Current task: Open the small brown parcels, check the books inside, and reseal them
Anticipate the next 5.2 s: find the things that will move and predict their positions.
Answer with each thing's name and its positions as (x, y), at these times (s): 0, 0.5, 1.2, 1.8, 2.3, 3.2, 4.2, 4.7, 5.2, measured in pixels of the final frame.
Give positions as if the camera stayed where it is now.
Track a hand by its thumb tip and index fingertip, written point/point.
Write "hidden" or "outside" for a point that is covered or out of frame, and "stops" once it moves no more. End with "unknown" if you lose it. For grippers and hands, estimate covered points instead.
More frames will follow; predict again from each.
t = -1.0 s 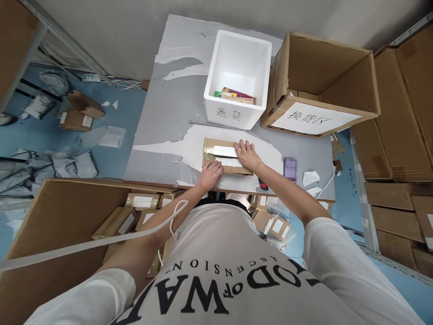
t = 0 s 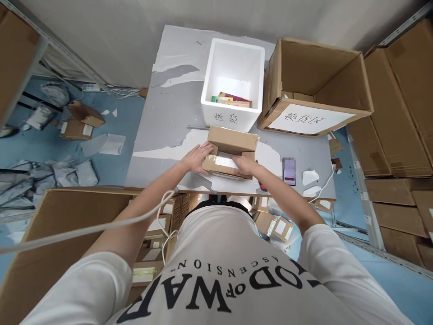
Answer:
small brown cardboard parcel: (230, 154) (229, 153) (230, 152) (234, 153) (225, 162) (223, 162) (228, 155) stops
white foam sleeve: (227, 155) (227, 155) (227, 155) (227, 155) (235, 164) (229, 161) (226, 161) (224, 163) hidden
left hand: (210, 176)/(213, 148) (212, 173)/(212, 154) (215, 171)/(213, 153) (214, 171)/(217, 152) (248, 153)/(251, 155) (225, 170)/(221, 172) (217, 177)/(201, 154) (218, 177)/(216, 163) (219, 177)/(215, 163)
right hand: (236, 174)/(233, 162) (240, 172)/(237, 175) (255, 165)/(249, 166) (255, 172)/(252, 170) (252, 168)/(248, 170) (238, 163)/(239, 154) (262, 159)/(265, 154) (232, 158)/(234, 158) unknown

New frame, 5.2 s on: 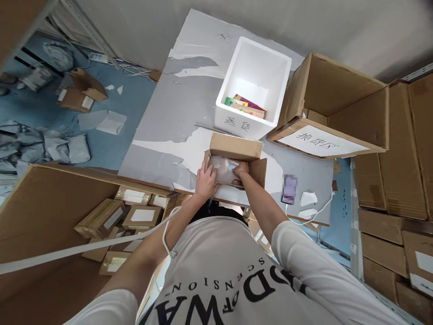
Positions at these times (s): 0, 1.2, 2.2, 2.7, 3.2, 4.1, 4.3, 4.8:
small brown cardboard parcel: (234, 165) (234, 200) stops
white foam sleeve: hidden (244, 180) (226, 185) (177, 141) (177, 147) (175, 159) stops
pink book with tree picture: hidden (243, 172) (227, 186) (248, 166) (251, 168) (242, 177) (247, 184) (245, 168)
left hand: (220, 185)/(218, 170) (232, 175)/(233, 170) (227, 174)/(213, 182) (164, 141)/(164, 144) unknown

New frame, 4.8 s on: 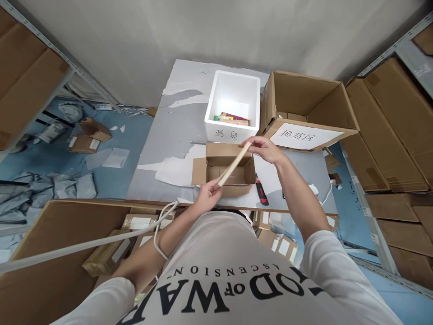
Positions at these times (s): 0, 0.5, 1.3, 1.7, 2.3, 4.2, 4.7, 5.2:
pink book with tree picture: (235, 163) (230, 162) (237, 167) (232, 168) (229, 165) (235, 122) stops
left hand: (227, 188)/(227, 178) (220, 177)/(218, 181) (225, 181)/(226, 185) (228, 185)/(231, 184) (221, 182)/(223, 186) (205, 196)/(207, 192) (204, 185)/(205, 180) (207, 189)/(205, 179)
right hand: (246, 150)/(245, 149) (243, 142)/(240, 141) (246, 148)/(242, 142) (241, 150)/(240, 149) (244, 146)/(240, 144) (263, 174)/(262, 170) (247, 187)/(248, 189) (250, 183)/(247, 185)

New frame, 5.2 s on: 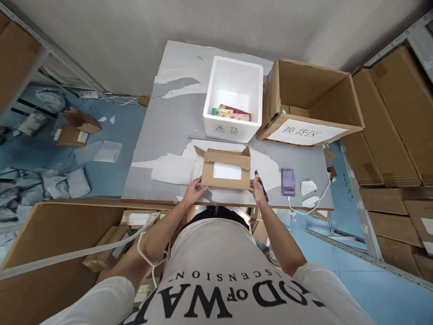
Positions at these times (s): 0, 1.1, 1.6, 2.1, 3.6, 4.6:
small brown cardboard parcel: (227, 169) (235, 167) (234, 157) (233, 171) hidden (226, 157)
red and black utility knife: (262, 187) (262, 187) (262, 187) hidden (249, 149) (236, 154)
left hand: (207, 188)/(204, 177) (214, 167)/(205, 160) (215, 149)/(208, 144) (217, 171)/(207, 162) unknown
right hand: (251, 181)/(247, 183) (255, 161)/(254, 167) (253, 145)/(252, 152) (252, 167)/(251, 172) (246, 162)/(246, 148) (242, 156)/(233, 154)

